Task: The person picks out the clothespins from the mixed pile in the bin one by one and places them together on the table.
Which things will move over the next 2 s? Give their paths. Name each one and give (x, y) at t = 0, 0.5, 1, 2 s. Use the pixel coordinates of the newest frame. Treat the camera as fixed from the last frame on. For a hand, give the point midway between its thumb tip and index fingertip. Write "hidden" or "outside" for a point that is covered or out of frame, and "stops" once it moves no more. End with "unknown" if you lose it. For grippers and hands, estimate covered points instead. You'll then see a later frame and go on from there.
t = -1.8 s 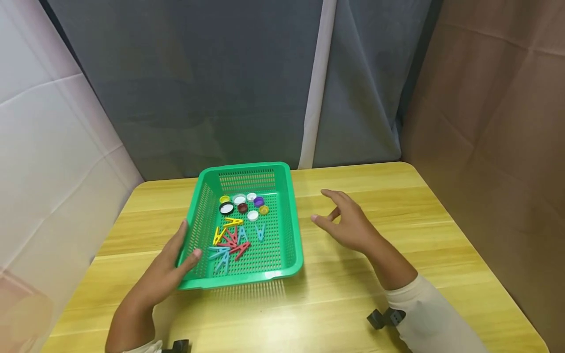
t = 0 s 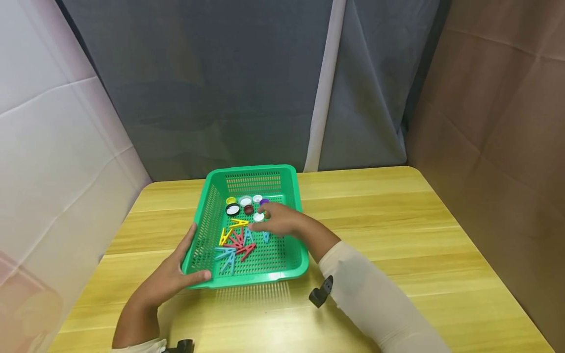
right hand: (242, 217) (238, 224) (240, 227) (245, 231)

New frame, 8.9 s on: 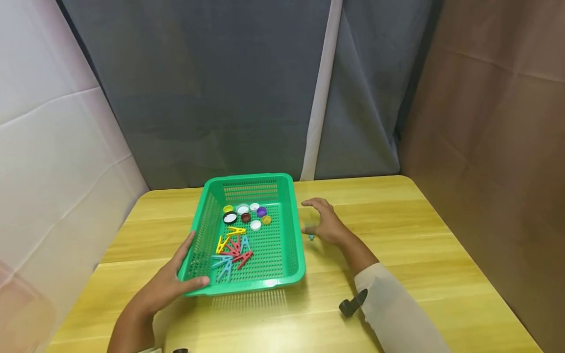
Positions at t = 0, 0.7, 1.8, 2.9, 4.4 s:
right hand: (289, 216) (274, 203) (235, 235) (234, 255) (233, 241)

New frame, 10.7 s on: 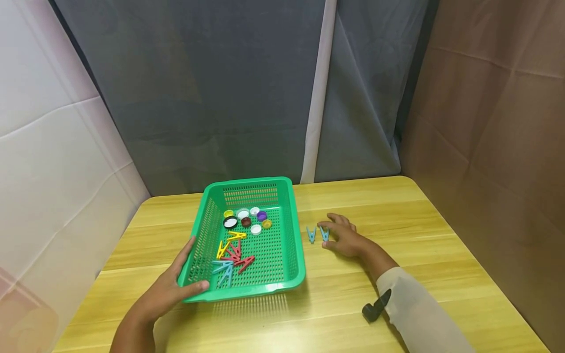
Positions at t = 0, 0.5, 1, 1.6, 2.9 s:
right hand: (308, 232) (308, 231) (309, 231) (309, 221) (232, 232)

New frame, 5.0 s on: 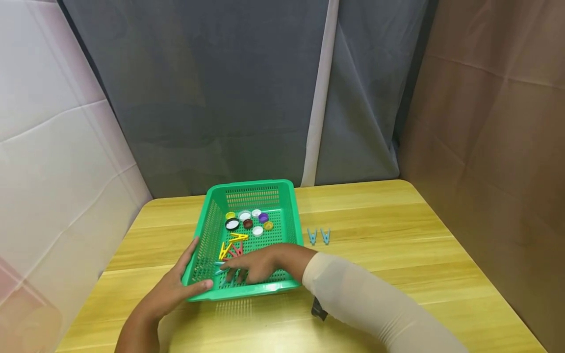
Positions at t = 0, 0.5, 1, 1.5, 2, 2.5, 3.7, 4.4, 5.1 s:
light blue clothespin: (233, 275) (236, 274) (230, 263) (225, 254) (233, 250) (235, 248) (242, 250) (243, 249) (246, 251)
right hand: (223, 273) (221, 272) (218, 267) (214, 255) (216, 245) (219, 253) (229, 253) stops

